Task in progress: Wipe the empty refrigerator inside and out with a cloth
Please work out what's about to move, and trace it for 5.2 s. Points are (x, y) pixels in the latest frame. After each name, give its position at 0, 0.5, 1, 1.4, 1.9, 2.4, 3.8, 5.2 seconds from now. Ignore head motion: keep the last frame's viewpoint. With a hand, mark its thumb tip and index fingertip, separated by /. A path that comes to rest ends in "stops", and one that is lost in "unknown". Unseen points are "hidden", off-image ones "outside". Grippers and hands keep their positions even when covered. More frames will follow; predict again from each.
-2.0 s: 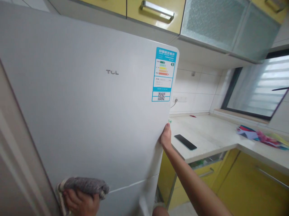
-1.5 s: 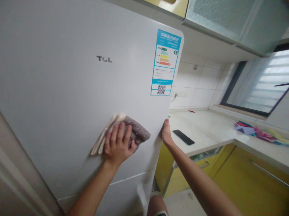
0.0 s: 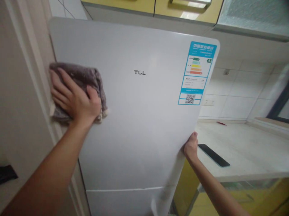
gray-brown cloth with cream edging: (79, 89) (96, 100) (84, 103) (147, 42) (182, 131) (126, 182) (97, 180) (172, 174)
left hand: (95, 87)/(57, 69) (115, 112)/(97, 89) (104, 108)/(86, 82) (177, 32)/(159, 24) (193, 144)/(202, 130) (135, 189)/(142, 182) (115, 176)/(97, 172) (180, 184)/(198, 175)
right hand: (195, 132)/(183, 129) (194, 131)/(183, 127) (194, 132)/(183, 127) (193, 132)/(184, 125) (215, 129)/(197, 129) (194, 117)/(185, 117) (193, 117)/(185, 117) (196, 119)/(185, 120)

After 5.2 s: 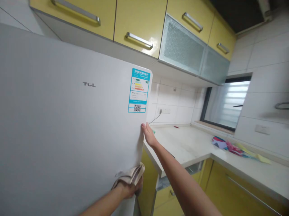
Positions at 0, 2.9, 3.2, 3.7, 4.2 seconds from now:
gray-brown cloth with cream edging: (130, 178) (141, 90) (136, 146) (128, 174) (105, 100)
left hand: (135, 187)/(150, 172) (151, 106)/(155, 90) (145, 157)/(149, 145) (131, 188)/(142, 175) (125, 106)/(124, 87)
right hand: (143, 123)/(139, 125) (151, 124)/(141, 129) (157, 121)/(145, 125) unknown

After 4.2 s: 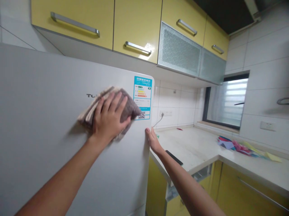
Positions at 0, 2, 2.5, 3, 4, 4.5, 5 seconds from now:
gray-brown cloth with cream edging: (110, 111) (5, 81) (37, 195) hidden hidden (131, 160) (137, 168)
left hand: (129, 115)/(128, 96) (55, 76)/(16, 48) (73, 177)/(34, 173) unknown

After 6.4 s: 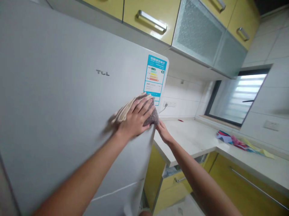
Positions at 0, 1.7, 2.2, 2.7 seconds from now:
gray-brown cloth with cream edging: (137, 112) (129, 176) (58, 188) (42, 187)
left hand: (151, 123)/(155, 107) (136, 180)/(141, 170) (76, 185)/(65, 175) (41, 179)/outside

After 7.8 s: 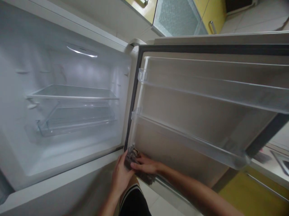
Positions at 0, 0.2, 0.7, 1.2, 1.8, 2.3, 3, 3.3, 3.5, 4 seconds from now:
gray-brown cloth with cream edging: (137, 164) (139, 161) (138, 161) (139, 161) (142, 148) (160, 150) (157, 174) (158, 180) (145, 169) (171, 182)
silver upper refrigerator door: (199, 114) (199, 114) (199, 114) (199, 114) (199, 114) (199, 114) (199, 114) (199, 114) (190, 112) (193, 115)
left hand: (131, 165)/(129, 149) (132, 163)/(132, 148) (132, 161)/(133, 153) (134, 160)/(132, 151) (151, 169)/(139, 150) (133, 144)/(146, 135) (151, 186)/(153, 169) (158, 184)/(158, 176) (148, 172)/(140, 165) (178, 193)/(181, 186)
right hand: (129, 163)/(128, 165) (134, 168)/(133, 164) (129, 159)/(131, 164) (137, 159)/(139, 167) (144, 145)/(145, 152) (177, 149)/(171, 146) (179, 189)/(173, 180) (204, 183)/(211, 176) (220, 163)/(222, 159) (219, 164)/(213, 158)

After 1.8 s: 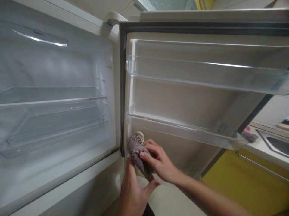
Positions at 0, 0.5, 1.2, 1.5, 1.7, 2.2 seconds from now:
gray-brown cloth with cream edging: (139, 153) (160, 153) (159, 178) (160, 181) (146, 173) (174, 181)
silver upper refrigerator door: (187, 101) (187, 101) (187, 101) (187, 101) (187, 105) (191, 107)
left hand: (152, 174)/(136, 155) (128, 149)/(142, 137) (153, 192)/(153, 171) (161, 184)/(160, 176) (149, 176)/(140, 169) (182, 191)/(184, 184)
right hand: (141, 152)/(143, 158) (178, 150)/(171, 147) (185, 192)/(176, 182) (209, 181)/(216, 172) (221, 154)/(221, 148) (220, 155)/(212, 148)

